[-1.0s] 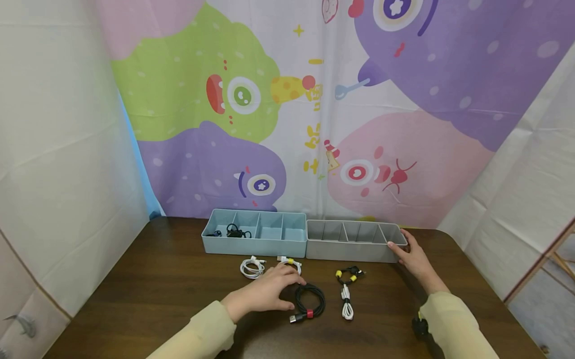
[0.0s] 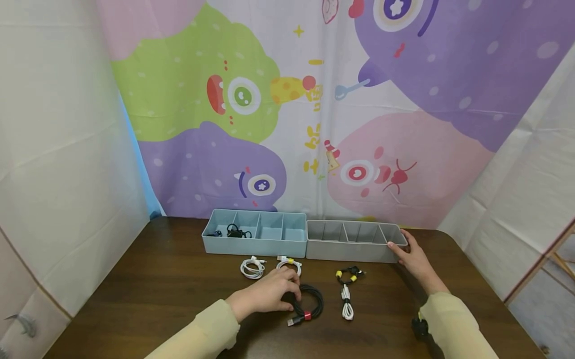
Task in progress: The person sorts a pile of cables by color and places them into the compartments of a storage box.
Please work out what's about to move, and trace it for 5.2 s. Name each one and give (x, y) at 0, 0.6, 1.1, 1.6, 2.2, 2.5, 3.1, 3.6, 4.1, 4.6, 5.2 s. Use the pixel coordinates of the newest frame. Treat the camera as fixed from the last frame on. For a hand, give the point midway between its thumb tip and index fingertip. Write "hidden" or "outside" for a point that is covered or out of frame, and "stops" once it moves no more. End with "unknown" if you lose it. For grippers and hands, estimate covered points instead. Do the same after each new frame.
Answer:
black coiled cable with red strap: (307, 302) (303, 307) (304, 310) (304, 305) (300, 301) (299, 299) (295, 294) (292, 288) (288, 275) (284, 263) (280, 254)
left hand: (293, 299) (289, 304) (291, 306) (294, 300) (295, 294) (295, 293) (291, 286) (288, 280) (283, 269) (278, 259) (275, 250)

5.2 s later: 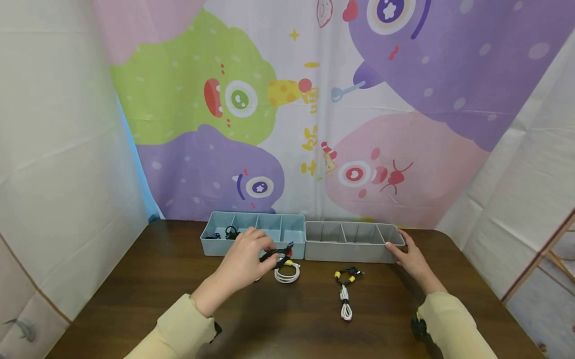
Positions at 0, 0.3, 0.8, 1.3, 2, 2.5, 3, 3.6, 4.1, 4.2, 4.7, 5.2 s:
black coiled cable with red strap: (278, 255) (273, 248) (267, 240) (263, 233) (263, 225) (265, 222) (267, 222) (271, 226) stops
left hand: (273, 251) (269, 243) (263, 234) (261, 227) (260, 219) (262, 216) (265, 217) (268, 222) (268, 224) (268, 225) (262, 227) (261, 226)

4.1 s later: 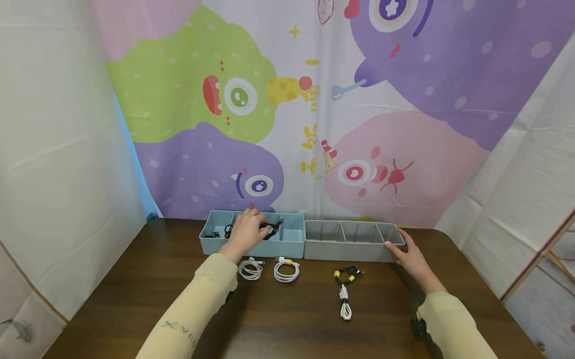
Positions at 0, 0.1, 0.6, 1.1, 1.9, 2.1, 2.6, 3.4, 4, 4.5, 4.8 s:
left hand: (268, 224) (268, 224) (261, 226) (261, 225) (259, 225) (259, 227) (255, 231) (252, 227) (254, 226) (259, 226) (265, 230)

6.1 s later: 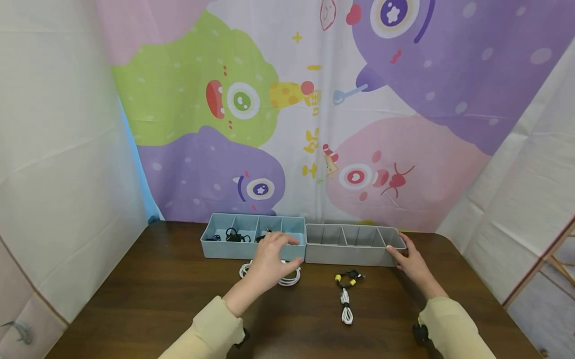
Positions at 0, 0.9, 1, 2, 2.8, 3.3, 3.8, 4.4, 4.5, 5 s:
left hand: (298, 248) (321, 256) (323, 256) (329, 256) (334, 269) (336, 273) (333, 279) (330, 278) stops

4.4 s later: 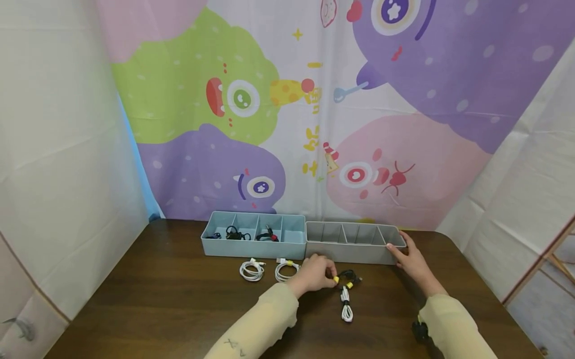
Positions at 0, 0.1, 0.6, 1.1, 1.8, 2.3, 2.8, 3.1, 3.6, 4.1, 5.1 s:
black coiled cable with yellow ties: (347, 278) (346, 279) (342, 281) (334, 283) (326, 281) (321, 280) (322, 275) (321, 269) (319, 256) (312, 242) (297, 221)
left hand: (330, 276) (329, 276) (327, 279) (321, 280) (314, 278) (312, 277) (312, 272) (311, 268) (307, 257) (301, 244) (287, 224)

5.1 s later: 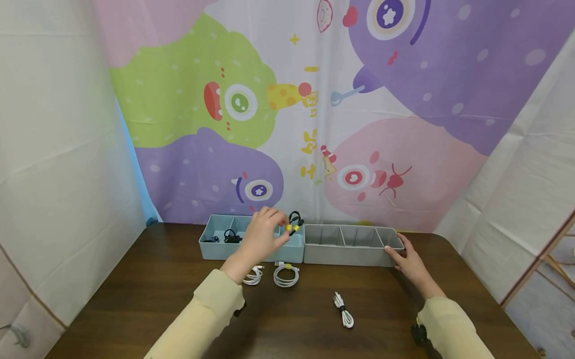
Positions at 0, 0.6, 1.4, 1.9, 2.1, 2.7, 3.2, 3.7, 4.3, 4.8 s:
black coiled cable with yellow ties: (295, 223) (290, 222) (287, 233) (286, 237) stops
left hand: (285, 226) (282, 225) (280, 233) (280, 237) (279, 238) (277, 234) (270, 227) (263, 223) (253, 220) (240, 221)

